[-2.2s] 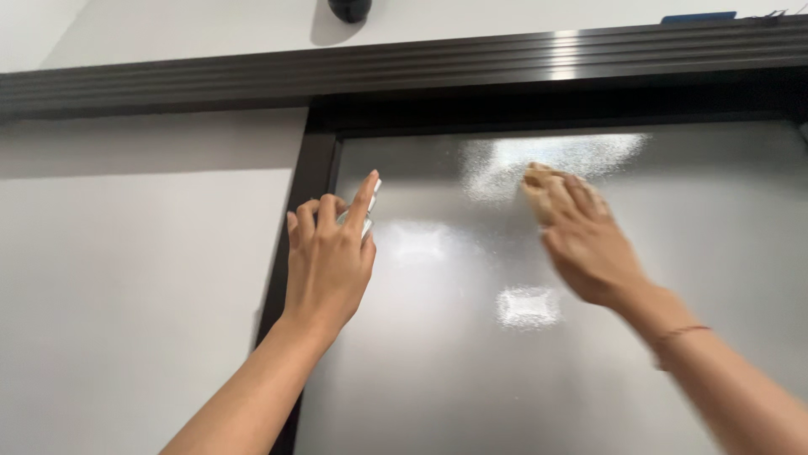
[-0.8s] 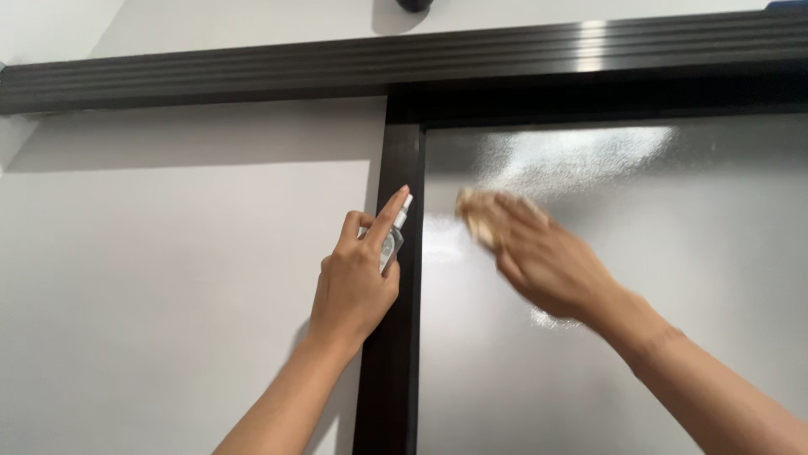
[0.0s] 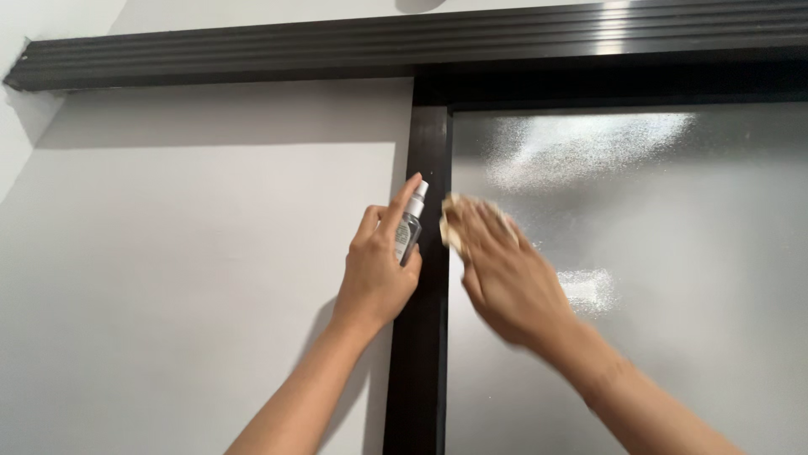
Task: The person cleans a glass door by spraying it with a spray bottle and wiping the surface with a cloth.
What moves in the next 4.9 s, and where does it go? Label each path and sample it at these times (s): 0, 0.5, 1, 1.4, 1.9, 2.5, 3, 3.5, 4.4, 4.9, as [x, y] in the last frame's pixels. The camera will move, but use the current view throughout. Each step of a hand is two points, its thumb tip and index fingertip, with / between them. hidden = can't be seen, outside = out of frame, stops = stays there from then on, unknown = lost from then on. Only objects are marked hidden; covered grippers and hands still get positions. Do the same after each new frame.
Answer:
small clear spray bottle: [407, 231] [405, 255] [397, 270] [406, 275] [421, 278] [455, 266] [463, 244] [488, 242] [690, 244] [748, 263]
beige cloth: [470, 227] [499, 220] [499, 228] [581, 207] [640, 226] [658, 208] [662, 209] [732, 215] outside outside
left hand: [410, 251]/[416, 175] [415, 269]/[415, 203] [419, 281]/[403, 219] [416, 286]/[413, 225] [430, 291]/[429, 231] [462, 276]/[466, 217] [458, 266]/[470, 199] [492, 250]/[487, 194] [676, 255]/[704, 192] [730, 274]/[761, 212]
right hand: [464, 259]/[455, 209] [489, 250]/[482, 204] [490, 263]/[484, 218] [559, 222]/[551, 199] [612, 243]/[598, 222] [639, 237]/[641, 192] [643, 242]/[641, 188] [705, 242]/[697, 190] outside outside

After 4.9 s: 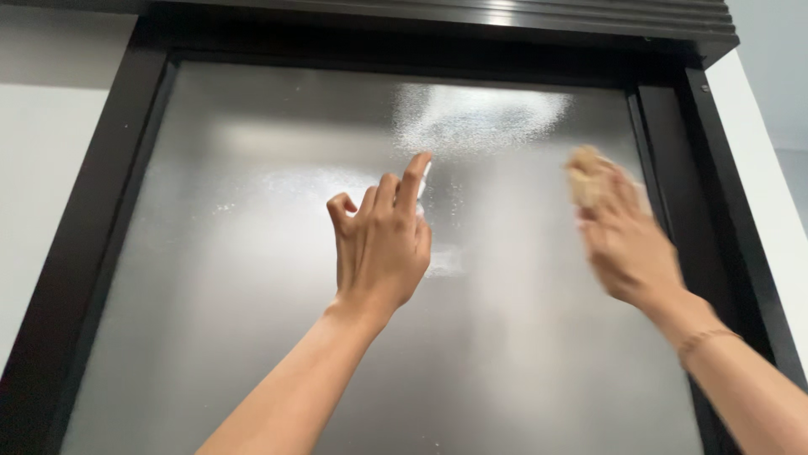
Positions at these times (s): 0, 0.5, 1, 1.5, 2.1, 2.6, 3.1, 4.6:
small clear spray bottle: [418, 209] [456, 203] [479, 163] [499, 130] [512, 114] [481, 104] [456, 117] [429, 269]
beige cloth: [598, 183] [621, 163] [642, 124] [645, 104] [653, 76] [662, 73] [649, 85] [704, 343]
left hand: [409, 221]/[422, 157] [446, 212]/[463, 149] [477, 175]/[504, 112] [498, 151]/[524, 86] [503, 139]/[538, 76] [473, 129]/[506, 66] [457, 133]/[480, 67] [446, 290]/[445, 216]
right hand: [589, 213]/[586, 178] [600, 188]/[617, 138] [626, 154]/[632, 102] [634, 128]/[647, 80] [648, 124]/[654, 122] [644, 117]/[653, 112] [640, 127]/[651, 93] [701, 407]/[709, 311]

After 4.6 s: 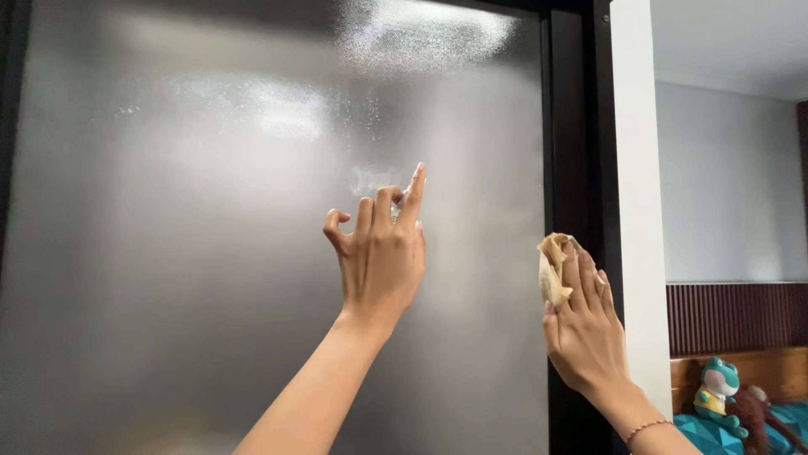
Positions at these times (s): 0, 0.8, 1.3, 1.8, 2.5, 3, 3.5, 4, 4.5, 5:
small clear spray bottle: [400, 212] [463, 256] [477, 253] [473, 258] [485, 225] [514, 175] [519, 112] [527, 96] [479, 83] [297, 14]
beige cloth: [563, 268] [574, 204] [598, 204] [578, 197] [571, 220] [613, 181] [629, 71] [627, 90] [550, 137] [462, 71]
left hand: [410, 228]/[418, 174] [471, 263]/[486, 216] [481, 260]/[494, 210] [474, 269]/[495, 216] [483, 240]/[512, 184] [508, 191]/[544, 139] [513, 128]/[550, 81] [522, 106]/[559, 56] [470, 102]/[497, 32] [286, 26]/outside
right hand: [553, 303]/[570, 249] [563, 241]/[571, 194] [588, 241]/[598, 193] [568, 234]/[574, 188] [569, 246]/[570, 199] [595, 212]/[610, 163] [602, 108]/[627, 61] [607, 126]/[629, 82] [537, 172]/[555, 130] [447, 107]/[457, 56]

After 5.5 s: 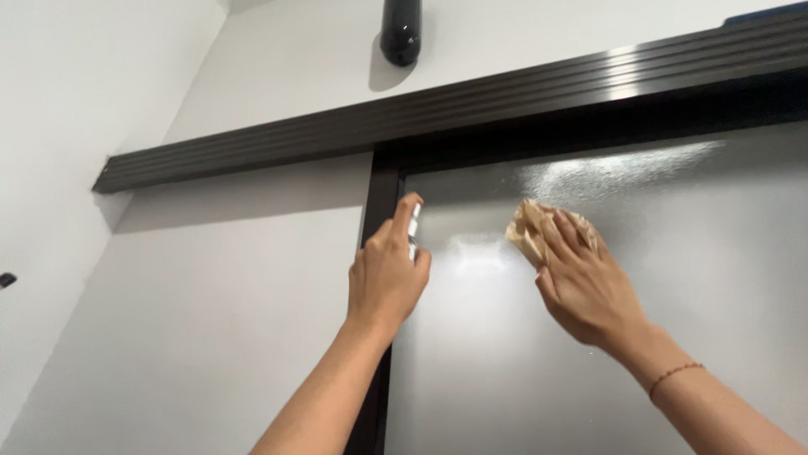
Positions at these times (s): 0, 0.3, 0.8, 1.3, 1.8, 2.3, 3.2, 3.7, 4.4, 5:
small clear spray bottle: [410, 240] [383, 221] [371, 204] [326, 200] [313, 221] [317, 232] [471, 288] [507, 291] [355, 295] [363, 283]
beige cloth: [545, 233] [507, 214] [471, 187] [412, 171] [400, 187] [407, 208] [572, 294] [630, 289] [428, 260] [413, 274]
left hand: [414, 250]/[416, 197] [392, 235]/[389, 185] [370, 221]/[375, 170] [324, 214]/[330, 167] [314, 234]/[319, 187] [316, 244]/[322, 199] [479, 311]/[479, 254] [516, 311]/[518, 257] [353, 305]/[361, 261] [359, 295]/[368, 250]
right hand: [546, 266]/[532, 212] [505, 243]/[501, 192] [459, 215]/[462, 169] [413, 194]/[410, 153] [398, 204]/[393, 164] [410, 231]/[408, 195] [604, 289]/[559, 272] [650, 295]/[613, 284] [432, 287]/[428, 247] [420, 293]/[394, 262]

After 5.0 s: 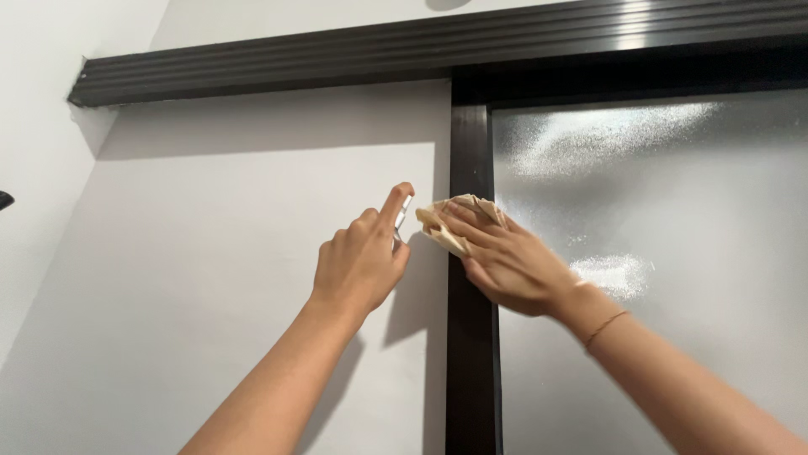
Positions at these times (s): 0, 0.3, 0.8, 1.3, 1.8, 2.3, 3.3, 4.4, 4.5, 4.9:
small clear spray bottle: [396, 231] [386, 237] [381, 244] [374, 244] [367, 247] [353, 253] [443, 288] [546, 279] [566, 274] [627, 269]
beige cloth: [457, 224] [484, 210] [497, 263] [508, 296] [496, 276] [460, 277] [574, 260] [773, 208] [734, 207] outside
left hand: [392, 245]/[403, 194] [383, 251]/[396, 199] [379, 255]/[386, 196] [379, 255]/[389, 206] [373, 255]/[385, 212] [354, 261]/[367, 219] [464, 309]/[450, 258] [534, 291]/[572, 246] [557, 287]/[593, 242] [605, 283]/[655, 240]
right hand: [467, 245]/[434, 209] [492, 232]/[469, 199] [511, 282]/[495, 240] [526, 313]/[495, 274] [514, 299]/[482, 251] [474, 299]/[437, 260] [582, 294]/[548, 254] [749, 241]/[737, 188] [728, 234]/[697, 180] outside

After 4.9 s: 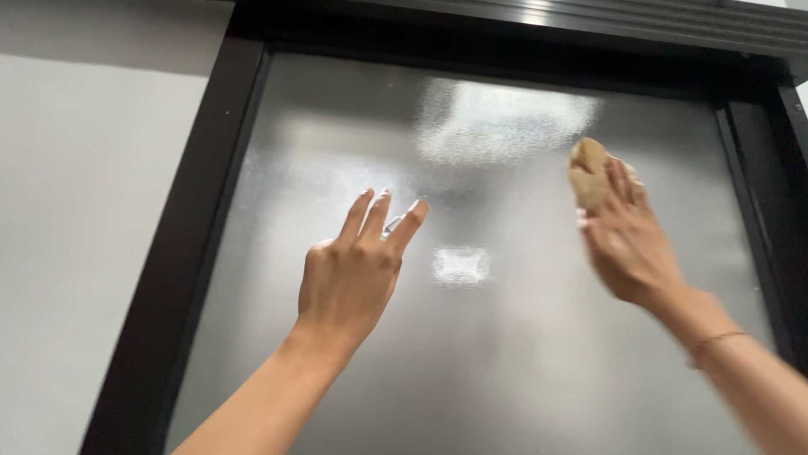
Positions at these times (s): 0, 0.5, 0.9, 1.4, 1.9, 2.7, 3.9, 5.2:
small clear spray bottle: [391, 229] [444, 242] [474, 264] [491, 278] [486, 298] [461, 291] [370, 226] [52, 156]
beige cloth: [600, 177] [669, 201] [697, 237] [725, 255] [724, 283] [652, 318] [593, 199] [255, 102]
left hand: [372, 241]/[417, 202] [437, 253]/[470, 200] [463, 283]/[471, 227] [483, 296]/[491, 252] [482, 315]/[486, 269] [453, 309]/[473, 255] [358, 246]/[381, 193] [59, 165]/[74, 113]
right hand: [584, 208]/[583, 156] [646, 232]/[651, 178] [696, 271]/[688, 227] [722, 299]/[733, 244] [713, 329]/[723, 269] [660, 367]/[636, 308] [588, 233]/[571, 183] [237, 133]/[241, 95]

